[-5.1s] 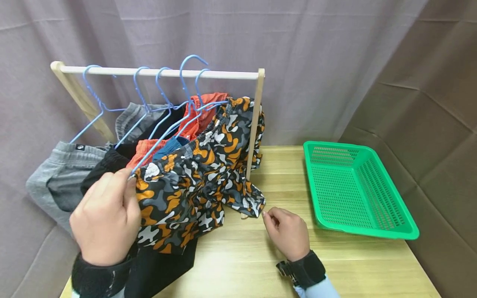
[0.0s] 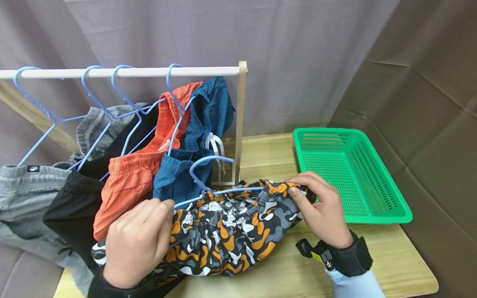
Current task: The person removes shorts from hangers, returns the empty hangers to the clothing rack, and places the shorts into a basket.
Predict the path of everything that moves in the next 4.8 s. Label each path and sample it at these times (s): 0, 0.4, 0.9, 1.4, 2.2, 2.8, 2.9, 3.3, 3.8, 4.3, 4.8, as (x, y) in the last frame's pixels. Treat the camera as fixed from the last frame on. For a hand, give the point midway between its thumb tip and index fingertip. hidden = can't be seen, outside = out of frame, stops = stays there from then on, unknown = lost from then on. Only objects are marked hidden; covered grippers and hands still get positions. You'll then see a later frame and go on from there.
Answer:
orange camouflage shorts: (224, 233) (222, 231) (223, 231) (221, 232) (215, 226) stops
blue clothes hanger: (211, 198) (204, 197) (203, 196) (195, 194) (182, 189) (178, 189) (178, 189) (175, 189) stops
left hand: (180, 207) (174, 207) (173, 207) (168, 205) (154, 202) (150, 204) (150, 204) (146, 204) (145, 205) stops
right hand: (295, 185) (299, 183) (297, 183) (299, 181) (305, 174) (310, 172) (311, 173) stops

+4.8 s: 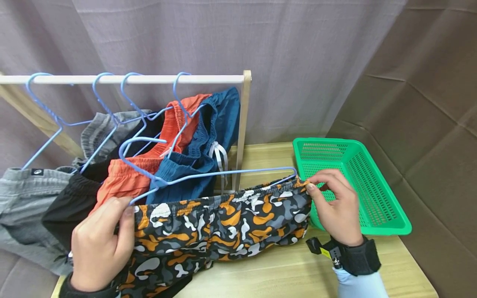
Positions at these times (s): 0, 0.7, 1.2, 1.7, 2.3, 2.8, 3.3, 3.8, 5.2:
orange camouflage shorts: (212, 229) (212, 231) (212, 232) (212, 234) (212, 236) (212, 238) (211, 237) (212, 238) (212, 241)
blue clothes hanger: (171, 190) (174, 190) (177, 190) (177, 191) (177, 191) (176, 191) (178, 191) (181, 193) (204, 201)
left hand: (141, 204) (145, 205) (148, 204) (149, 204) (149, 204) (150, 204) (151, 204) (155, 205) (171, 208)
right hand: (315, 183) (308, 186) (303, 189) (299, 192) (295, 195) (291, 197) (295, 190) (306, 173) (300, 180)

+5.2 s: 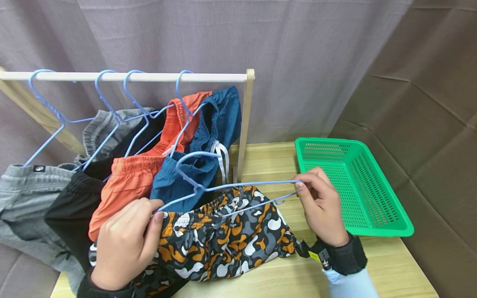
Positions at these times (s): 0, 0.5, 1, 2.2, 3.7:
blue clothes hanger: (205, 201) (227, 193) (255, 181) (290, 172) (278, 178)
left hand: (172, 208) (170, 208) (168, 206) (166, 204) (160, 214)
right hand: (302, 182) (320, 175) (346, 171) (378, 169) (358, 173)

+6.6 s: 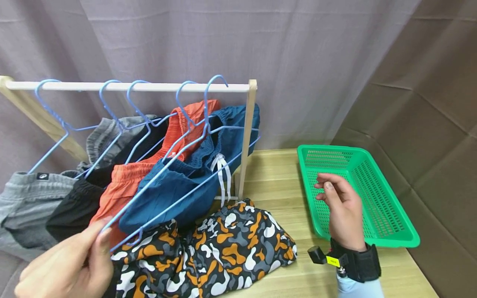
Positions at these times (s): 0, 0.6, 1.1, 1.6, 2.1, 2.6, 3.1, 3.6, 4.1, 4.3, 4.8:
orange camouflage shorts: (209, 255) (209, 255) (209, 255) (209, 255) (211, 253) (246, 230) (241, 238) (230, 247) (231, 240) (229, 232) (254, 209)
right hand: (327, 179) (326, 180) (308, 186) (271, 205) (265, 225) (302, 194) (280, 207) (228, 251) (236, 245) (242, 233) (277, 205)

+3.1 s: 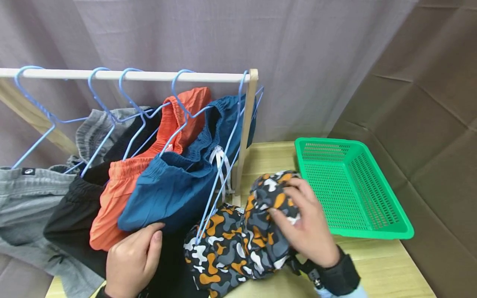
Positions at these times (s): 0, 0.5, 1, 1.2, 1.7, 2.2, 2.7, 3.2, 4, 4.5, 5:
orange camouflage shorts: (242, 238) (228, 242) (229, 235) (227, 227) (254, 205) (332, 156) (322, 164) (322, 177) (326, 178) stops
left hand: (171, 227) (170, 225) (162, 225) (158, 222) (139, 210) (137, 209) (140, 210) (140, 209) (149, 198) (142, 197) (137, 196)
right hand: (279, 202) (226, 245) (234, 239) (240, 227) (275, 200) (352, 156) (344, 157) (331, 170) (315, 160) (250, 236) (192, 278)

